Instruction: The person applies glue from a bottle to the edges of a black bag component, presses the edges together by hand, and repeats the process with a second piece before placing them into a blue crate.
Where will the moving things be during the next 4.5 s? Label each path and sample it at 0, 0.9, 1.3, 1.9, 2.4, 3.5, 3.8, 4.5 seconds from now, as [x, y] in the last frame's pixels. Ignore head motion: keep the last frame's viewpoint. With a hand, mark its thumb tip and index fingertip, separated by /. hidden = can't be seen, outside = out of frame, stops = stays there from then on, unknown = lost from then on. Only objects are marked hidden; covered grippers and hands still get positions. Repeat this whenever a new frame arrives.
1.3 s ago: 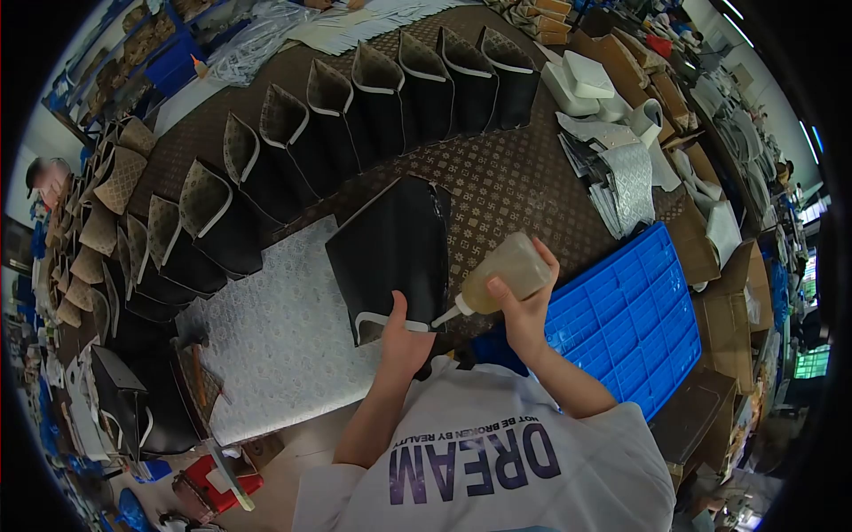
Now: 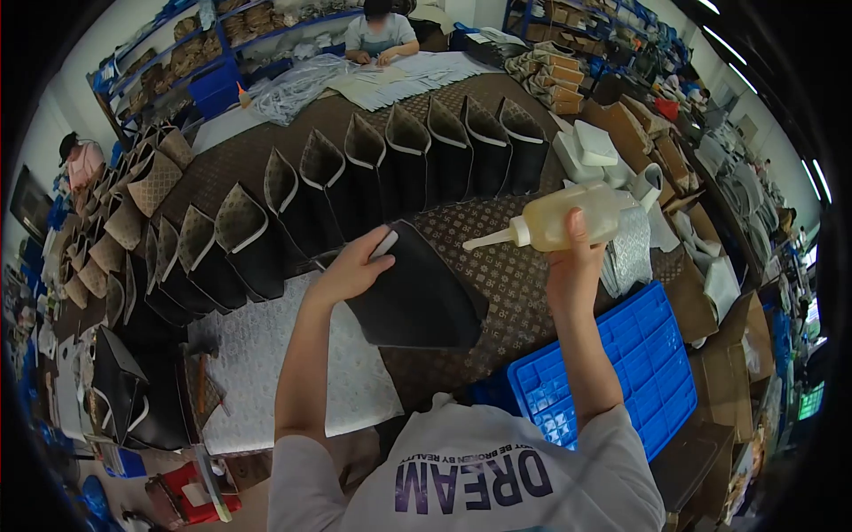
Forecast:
black bag piece with white trim: [406, 295] [418, 322] [421, 317] [414, 289] [412, 289] [400, 320] stops
translucent glue squeeze bottle: [564, 219] [512, 214] [505, 233] [506, 283] [509, 295] [475, 221] [477, 217] [470, 264]
left hand: [394, 258]/[394, 244] [439, 260]/[438, 259] [434, 248]/[433, 243] [412, 220]/[413, 218] [410, 222]/[412, 222] [404, 251]/[405, 255] stops
right hand: [580, 213]/[584, 196] [497, 215]/[552, 182] [486, 240]/[537, 202] [484, 293]/[534, 256] [484, 311]/[535, 267] [453, 231]/[516, 188] [458, 225]/[516, 185] [451, 282]/[499, 217]

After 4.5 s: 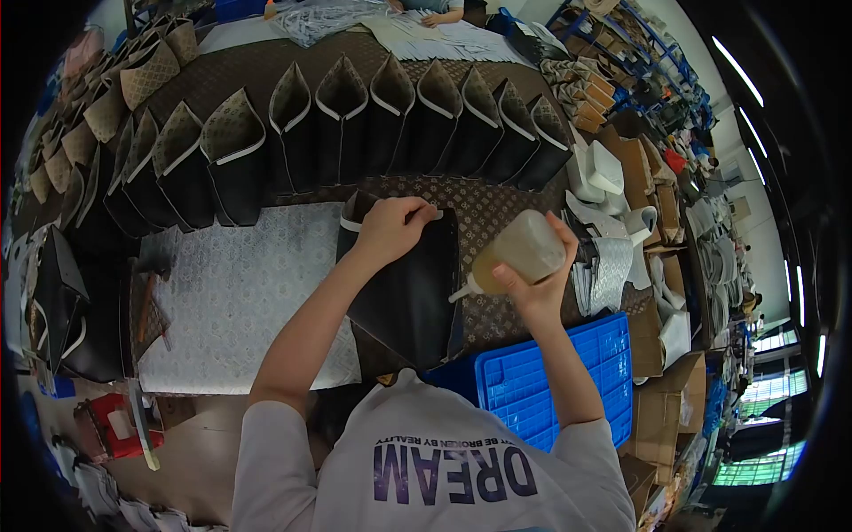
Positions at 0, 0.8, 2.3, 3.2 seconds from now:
black bag piece with white trim: [405, 286] [422, 273] [590, 278] [597, 253]
translucent glue squeeze bottle: [516, 254] [510, 286] [544, 426] [549, 426]
left hand: [434, 210]/[429, 213] [439, 193]/[436, 194] [613, 219]/[605, 218] [513, 272]/[533, 253]
right hand: [495, 268]/[557, 216] [490, 301]/[533, 255] [555, 434]/[550, 422] [557, 431]/[553, 417]

